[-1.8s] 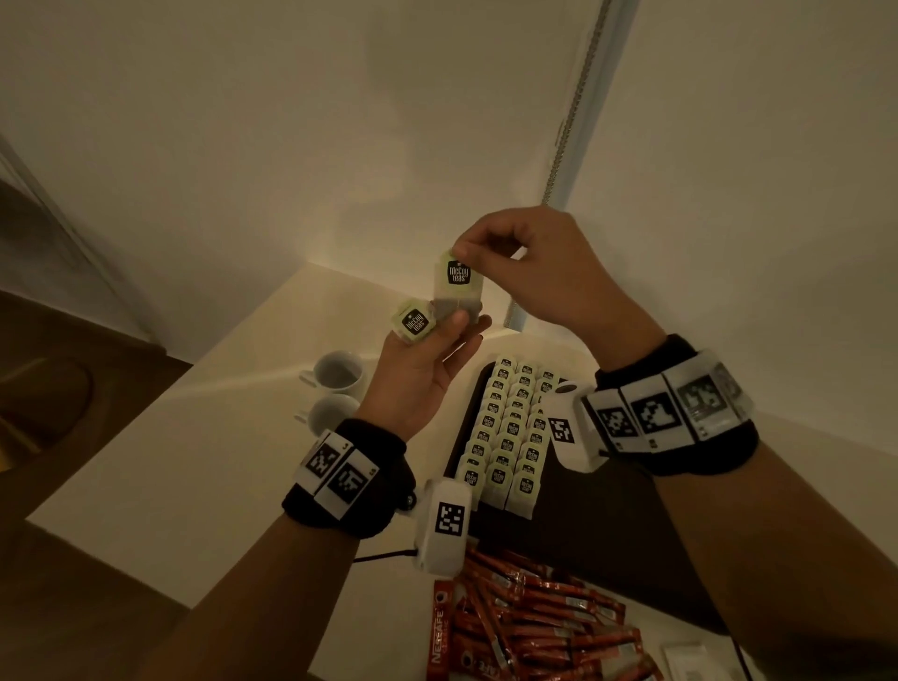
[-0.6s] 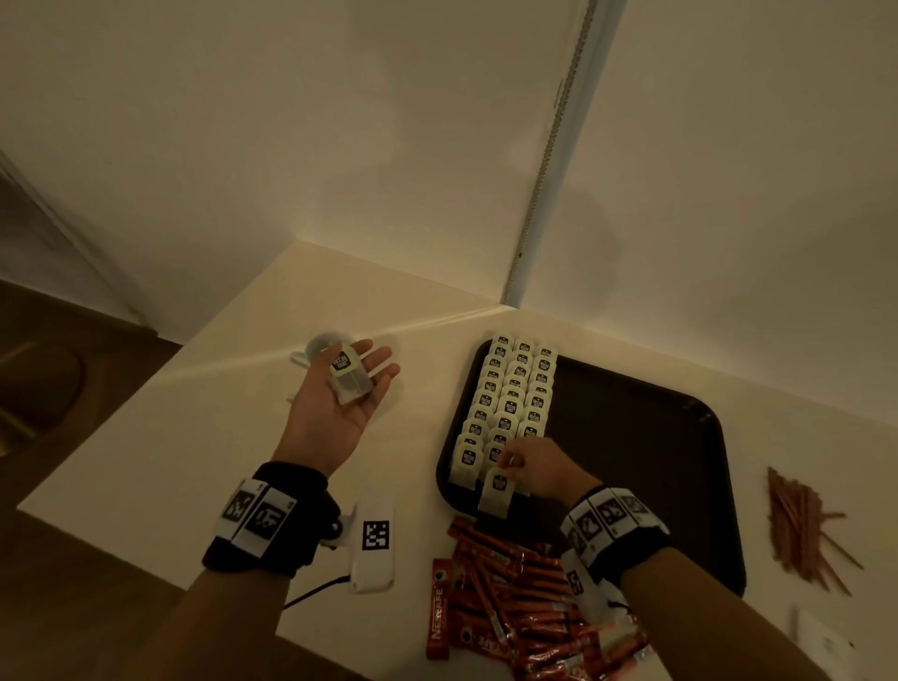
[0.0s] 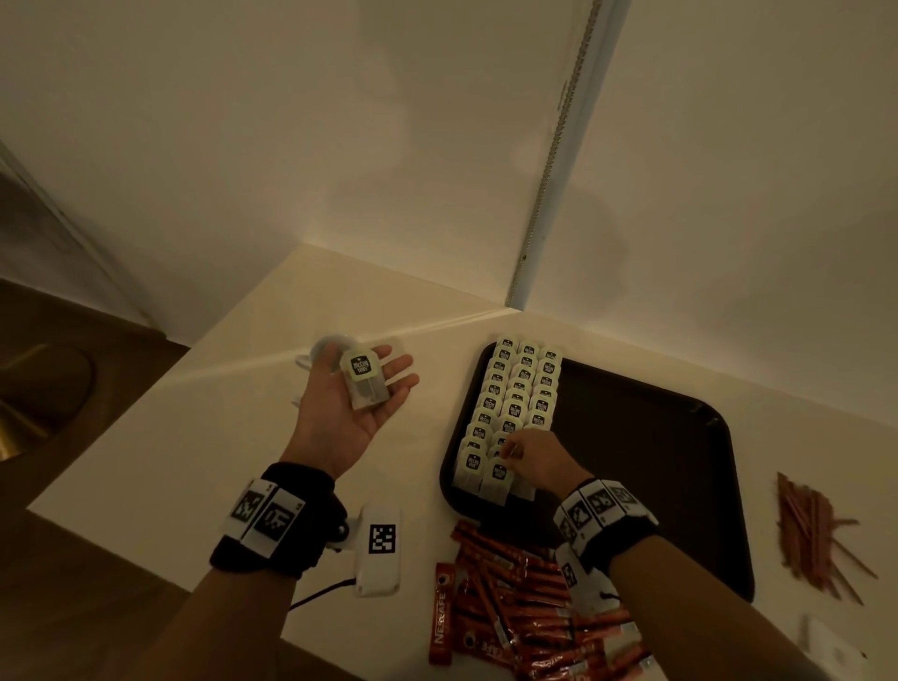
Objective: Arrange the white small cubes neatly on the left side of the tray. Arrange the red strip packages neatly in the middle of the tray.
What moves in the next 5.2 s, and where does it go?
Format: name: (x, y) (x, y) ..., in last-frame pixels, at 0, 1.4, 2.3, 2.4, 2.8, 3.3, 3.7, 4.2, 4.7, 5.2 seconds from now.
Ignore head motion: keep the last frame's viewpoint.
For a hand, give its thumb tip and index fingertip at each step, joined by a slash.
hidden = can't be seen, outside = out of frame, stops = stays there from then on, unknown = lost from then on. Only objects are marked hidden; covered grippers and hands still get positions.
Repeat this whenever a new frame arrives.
small white packet with dark label: (365, 376) (473, 258) (474, 265) (475, 265) (520, 353) (527, 499) (525, 490) stops
left hand: (335, 339)/(392, 349) (467, 277)/(472, 263) (481, 287)/(495, 277) (481, 291)/(493, 278) (433, 369)/(439, 354) (288, 521)/(306, 515) (268, 529)/(289, 524) (273, 538)/(292, 535) (291, 562)/(311, 559) (295, 559)/(315, 558)
right hand: (508, 458)/(504, 454) (472, 213)/(462, 216) (464, 210)/(471, 221) (463, 215)/(475, 223) (515, 324)/(518, 324) (535, 482)/(531, 478) (535, 473)/(534, 469) (556, 503)/(553, 487) (539, 647)/(547, 554) (531, 606)/(538, 561)

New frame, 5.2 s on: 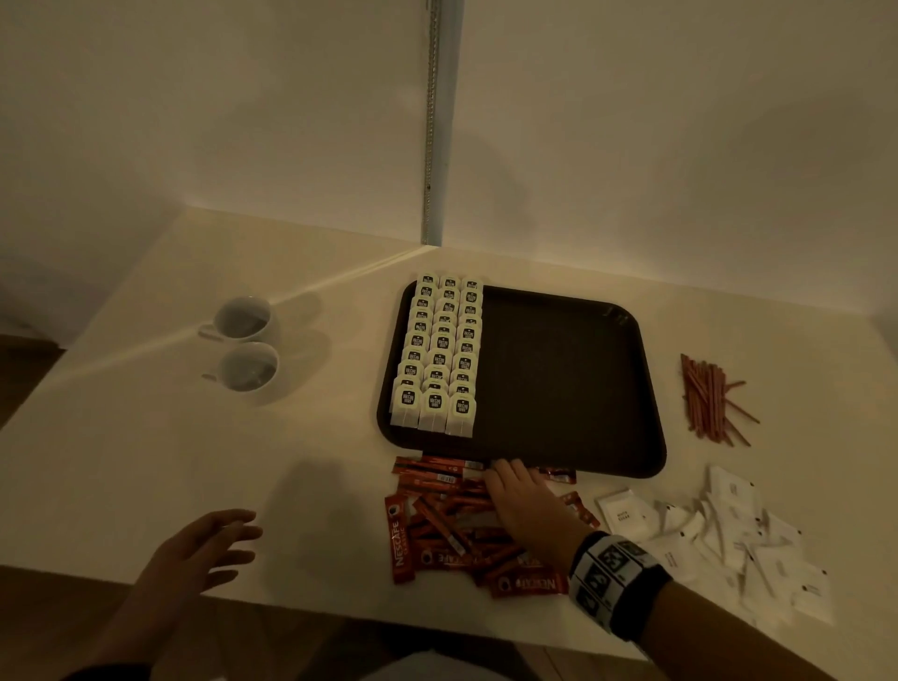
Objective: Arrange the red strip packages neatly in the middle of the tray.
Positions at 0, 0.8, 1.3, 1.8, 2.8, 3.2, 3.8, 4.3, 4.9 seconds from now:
bunch of red Nescafe sachets: (511, 511) (441, 301) (435, 258) (474, 302) (434, 266) (444, 268) (448, 265) (407, 276) (403, 318)
red Nescafe sachet: hidden hidden hidden hidden (489, 249) (492, 271) (497, 266) (519, 273) (510, 304)
left hand: (234, 525)/(256, 520) (464, 293)/(477, 282) (453, 235)/(457, 232) (498, 283)/(514, 281) (477, 251)/(467, 257) (481, 268)/(474, 269) (485, 256)/(477, 259) (436, 264)/(433, 272) (410, 297)/(422, 297)
right hand: (478, 513)/(481, 474) (438, 314)/(420, 311) (460, 310)/(486, 245) (460, 346)/(442, 263) (531, 254)/(532, 255) (504, 273)/(504, 265) (517, 268)/(513, 264) (550, 282)/(547, 272) (530, 306)/(539, 304)

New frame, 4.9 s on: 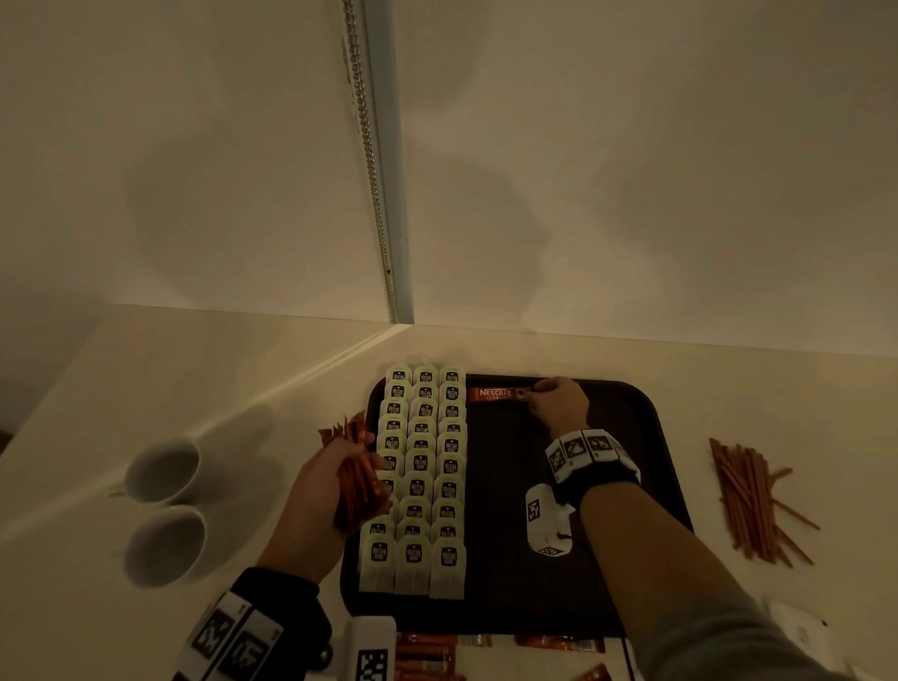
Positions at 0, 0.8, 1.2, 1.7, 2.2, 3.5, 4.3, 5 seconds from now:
bunch of red Nescafe sachets: (355, 473) (396, 419) (365, 425) (376, 418) (380, 410) (332, 455) (348, 452) (354, 417)
red Nescafe sachet: hidden (439, 406) (447, 413) (448, 417) (447, 421) (501, 405) (498, 405) hidden
left hand: (363, 443)/(379, 438) (410, 394)/(420, 389) (415, 414)/(388, 411) (431, 411)/(415, 410) (436, 401)/(402, 405) (359, 430)/(354, 435) (359, 428)/(369, 423) (406, 408)/(400, 397)
right hand: (523, 393)/(533, 388) (452, 377)/(446, 380) (469, 423)/(464, 404) (452, 425)/(444, 394) (461, 410)/(447, 400) (534, 409)/(531, 403) (527, 399)/(536, 398) (442, 377)/(438, 370)

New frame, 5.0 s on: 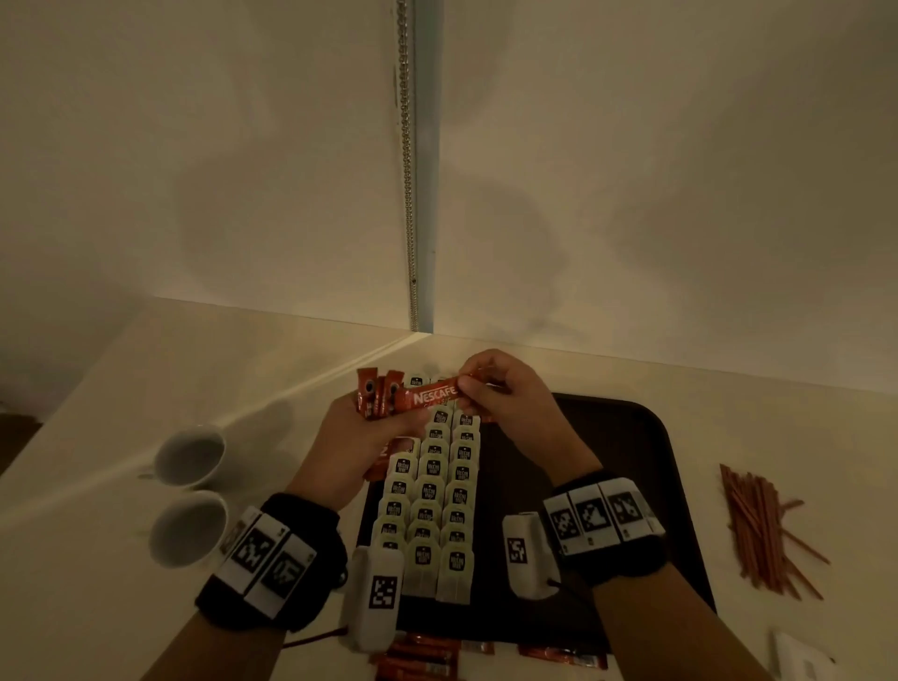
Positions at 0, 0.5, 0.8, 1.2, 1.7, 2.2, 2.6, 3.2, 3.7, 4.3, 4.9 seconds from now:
bunch of red Nescafe sachets: (377, 414) (370, 401) (358, 398) (364, 406) (334, 446) (331, 448) (354, 449) (384, 410) (359, 404) (354, 414) (316, 448)
red Nescafe sachet: (434, 395) (442, 405) (434, 397) (467, 381) (512, 427) (509, 418) (509, 424) hidden hidden hidden (511, 424)
red Nescafe sachet: hidden hidden hidden hidden hidden hidden hidden (429, 415) (425, 419) (438, 409) (517, 438)
left hand: (427, 409)/(421, 398) (417, 388)/(413, 391) (410, 385)/(406, 388) (391, 373)/(401, 389) (359, 416)/(366, 423) (353, 422)/(355, 424) (365, 426)/(375, 419) (433, 399)/(434, 403) (409, 399)/(401, 408) (402, 401)/(396, 415) (346, 446)/(344, 450)
right hand: (462, 383)/(458, 375) (448, 407)/(442, 394) (474, 397)/(461, 388) (514, 389)/(506, 383) (548, 424)/(542, 418) (546, 416)/(544, 410) (545, 417)/(546, 410) (450, 395)/(442, 388) (436, 420)/(428, 407) (484, 411)/(471, 400) (549, 437)/(544, 432)

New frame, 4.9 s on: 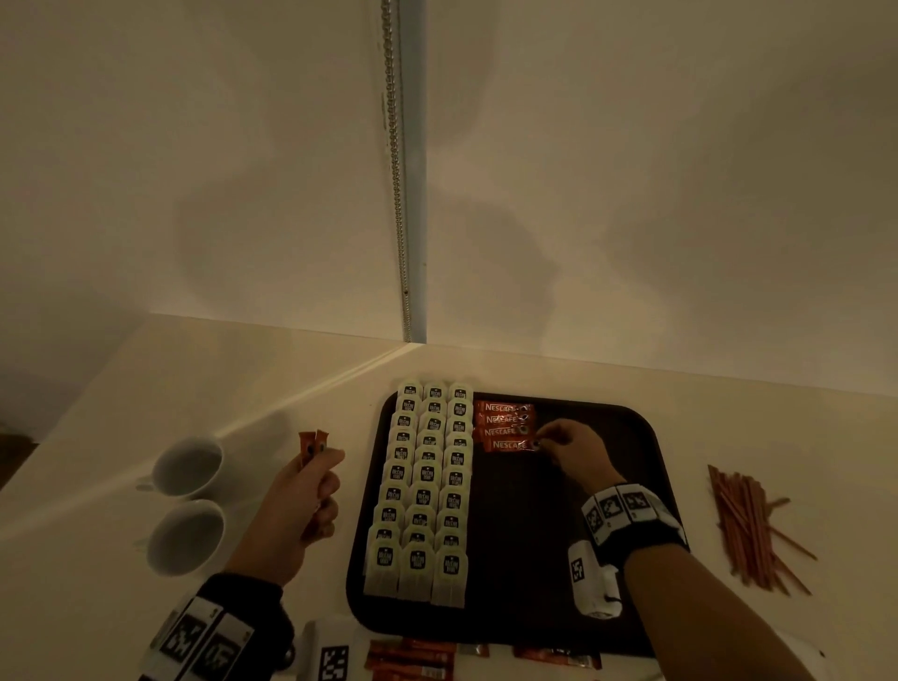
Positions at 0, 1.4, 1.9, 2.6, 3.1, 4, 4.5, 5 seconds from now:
red Nescafe sachet: hidden (424, 429) (429, 421) (424, 413) (504, 439) (505, 443) stops
red Nescafe sachet: hidden (373, 405) (346, 404) (338, 402) (346, 450) (369, 463) (401, 434) (406, 422)
left hand: (342, 451)/(340, 455) (425, 421)/(420, 416) (401, 415)/(399, 411) (391, 409)/(385, 411) (343, 434)/(348, 449) (357, 477)/(369, 461) (390, 441)/(406, 435) (396, 428)/(393, 405)
right hand: (541, 442)/(535, 436) (470, 387)/(462, 386) (429, 426)/(422, 409) (464, 414)/(451, 401) (539, 428)/(531, 420) (538, 440)/(539, 432) (507, 401)/(508, 402) (430, 427)/(424, 407)

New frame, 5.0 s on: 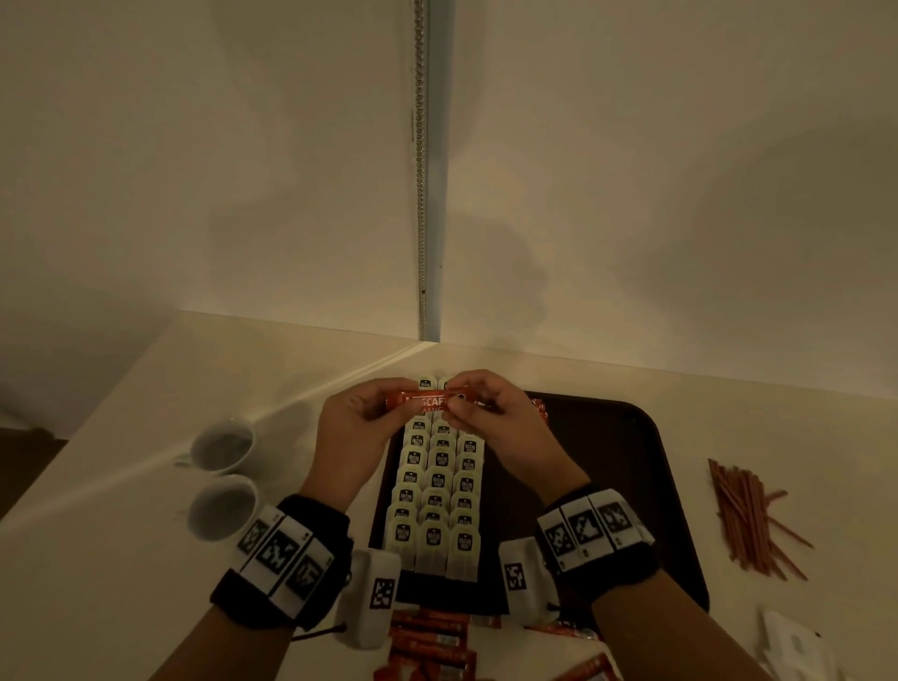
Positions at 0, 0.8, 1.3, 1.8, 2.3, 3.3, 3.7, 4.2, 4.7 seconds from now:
red Nescafe sachet: (429, 402) (445, 401) (520, 454) (517, 443) stops
bunch of red Nescafe sachets: hidden hidden hidden hidden outside outside outside (565, 562) (578, 461)
left hand: (421, 404)/(420, 383) (405, 416)/(399, 393) (274, 565)/(291, 556) (220, 623)/(240, 621) (219, 653)/(239, 648) outside outside (456, 600)/(459, 554) (532, 553)/(553, 585)
right hand: (452, 406)/(446, 387) (489, 405)/(477, 393) (549, 455)/(548, 446) (548, 445)/(548, 435) (513, 475)/(515, 461) outside/(508, 676) outside/(500, 674) (543, 533)/(536, 537) (577, 428)/(561, 424)

